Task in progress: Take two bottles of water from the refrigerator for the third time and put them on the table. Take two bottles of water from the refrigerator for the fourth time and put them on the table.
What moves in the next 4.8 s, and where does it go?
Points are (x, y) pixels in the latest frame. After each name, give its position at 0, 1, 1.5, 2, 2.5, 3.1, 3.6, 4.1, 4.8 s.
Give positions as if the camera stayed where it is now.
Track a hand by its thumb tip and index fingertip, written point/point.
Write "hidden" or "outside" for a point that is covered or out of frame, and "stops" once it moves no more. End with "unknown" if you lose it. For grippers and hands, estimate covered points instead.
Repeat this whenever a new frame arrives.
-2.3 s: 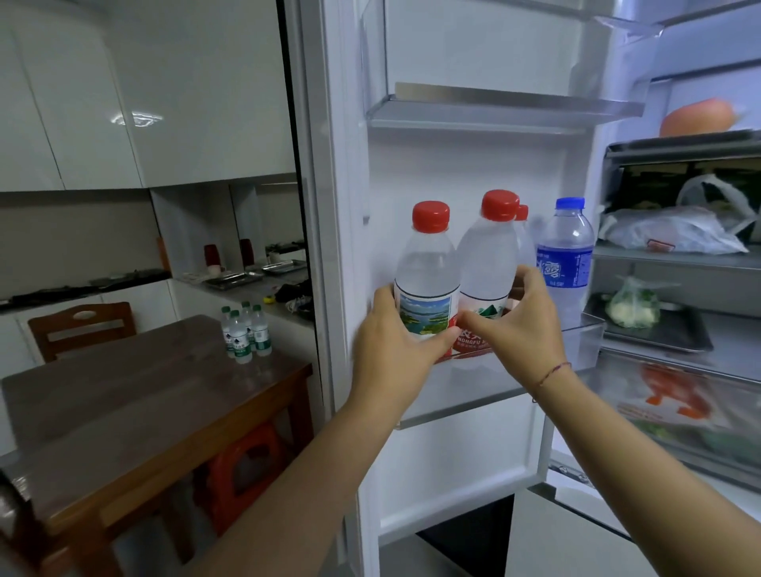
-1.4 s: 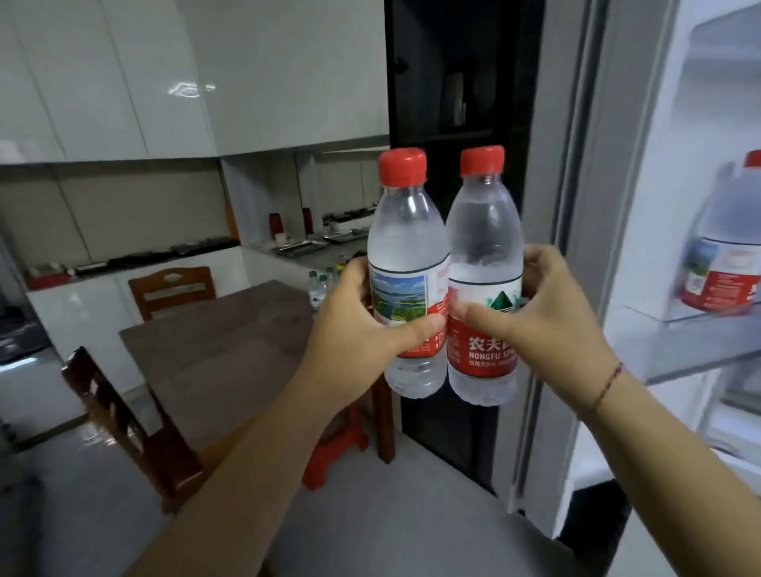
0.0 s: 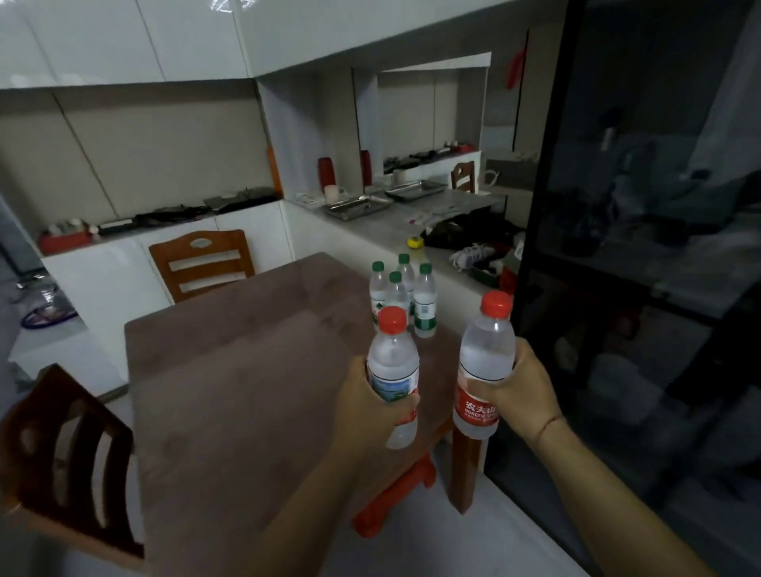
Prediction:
red-capped water bottle: (394, 378) (417, 325) stops
red-capped water bottle: (485, 366) (451, 310) (448, 317) stops
left hand: (418, 400)/(385, 363) (431, 329)/(410, 313) (433, 328)/(409, 314) (434, 329)/(411, 312) (434, 354)/(410, 329) (448, 465)/(416, 406) outside unknown
right hand: (459, 378)/(487, 340) (437, 311)/(446, 302) (436, 322)/(446, 302) (446, 324)/(466, 302) (460, 354)/(502, 329) (505, 491)/(574, 451) outside unknown

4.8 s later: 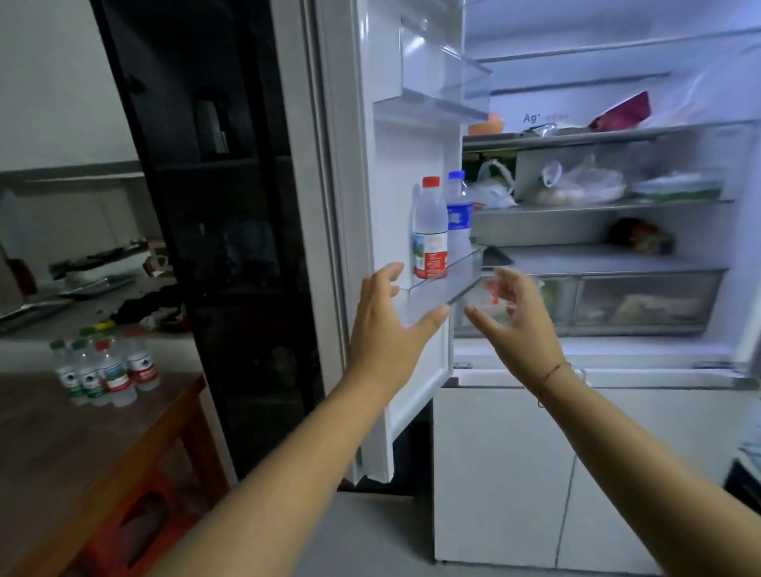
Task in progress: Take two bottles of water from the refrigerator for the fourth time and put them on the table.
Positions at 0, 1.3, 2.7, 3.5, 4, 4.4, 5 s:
red-capped water bottle: (429, 230) (433, 230) (428, 267) (84, 480) (55, 441) (67, 398) (113, 378)
blue-capped water bottle: (458, 217) (459, 216) (472, 246) (183, 416) (140, 387) (152, 361) (164, 347)
left hand: (444, 307)/(403, 263) (453, 241)/(411, 236) (459, 274)/(424, 251) (141, 472)/(88, 452) (89, 434)/(57, 430) (94, 391)/(64, 394) (126, 372)/(110, 374)
right hand: (463, 306)/(490, 269) (447, 237)/(455, 220) (467, 264)/(453, 229) (163, 454)/(167, 397) (116, 409)/(135, 373) (136, 374)/(153, 349) (153, 357)/(165, 341)

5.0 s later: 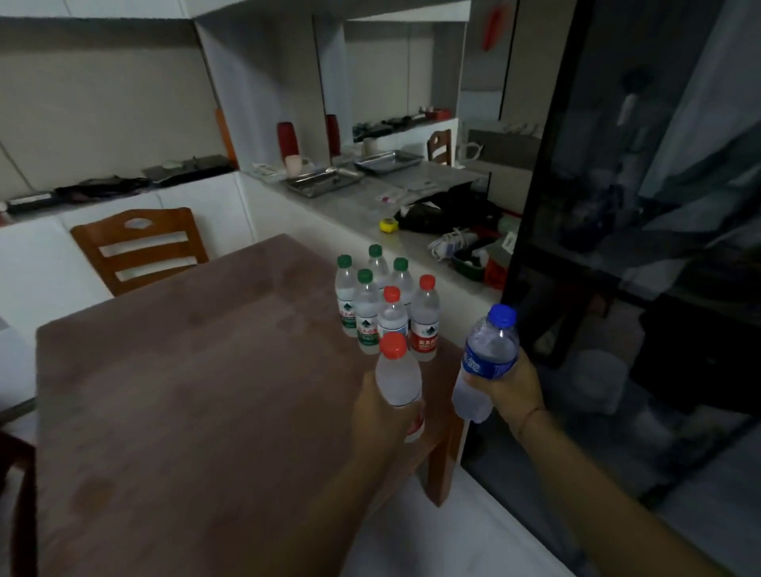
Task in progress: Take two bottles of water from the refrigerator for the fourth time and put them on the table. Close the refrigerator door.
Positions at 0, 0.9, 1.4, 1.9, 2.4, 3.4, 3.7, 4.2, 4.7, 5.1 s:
red-capped water bottle: (400, 385) (418, 349) (419, 348) (419, 348) (419, 348) hidden hidden hidden hidden hidden
blue-capped water bottle: (486, 364) (456, 331) (455, 331) (455, 331) (455, 331) hidden hidden hidden hidden hidden
left hand: (422, 395)/(397, 375) (433, 354)/(417, 339) (437, 364)/(412, 340) (462, 434)/(428, 393) outside/(684, 534) unknown
right hand: (465, 374)/(486, 344) (444, 343)/(456, 317) (453, 350)/(477, 315) (508, 414)/(559, 384) outside unknown

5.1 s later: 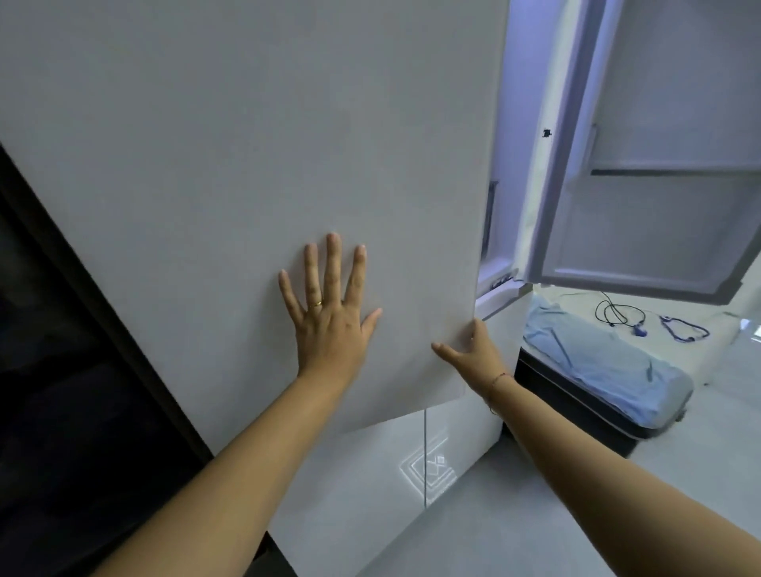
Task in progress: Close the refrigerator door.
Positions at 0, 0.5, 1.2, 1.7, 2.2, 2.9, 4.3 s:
white refrigerator door: (285, 190) (256, 198) (243, 199) (396, 284) stops
white refrigerator door: (666, 155) (666, 155) (666, 155) (666, 155) (666, 155) outside (527, 138)
left hand: (374, 307)/(354, 245) (355, 290)/(339, 233) (351, 284)/(333, 226) (485, 270)/(465, 225) (723, 177)/(719, 121) outside/(735, 127) (473, 193)/(457, 120)
right hand: (432, 344)/(454, 320) (399, 308)/(422, 291) (390, 300)/(412, 282) (522, 300)/(557, 286) outside outside (451, 238)/(498, 188)

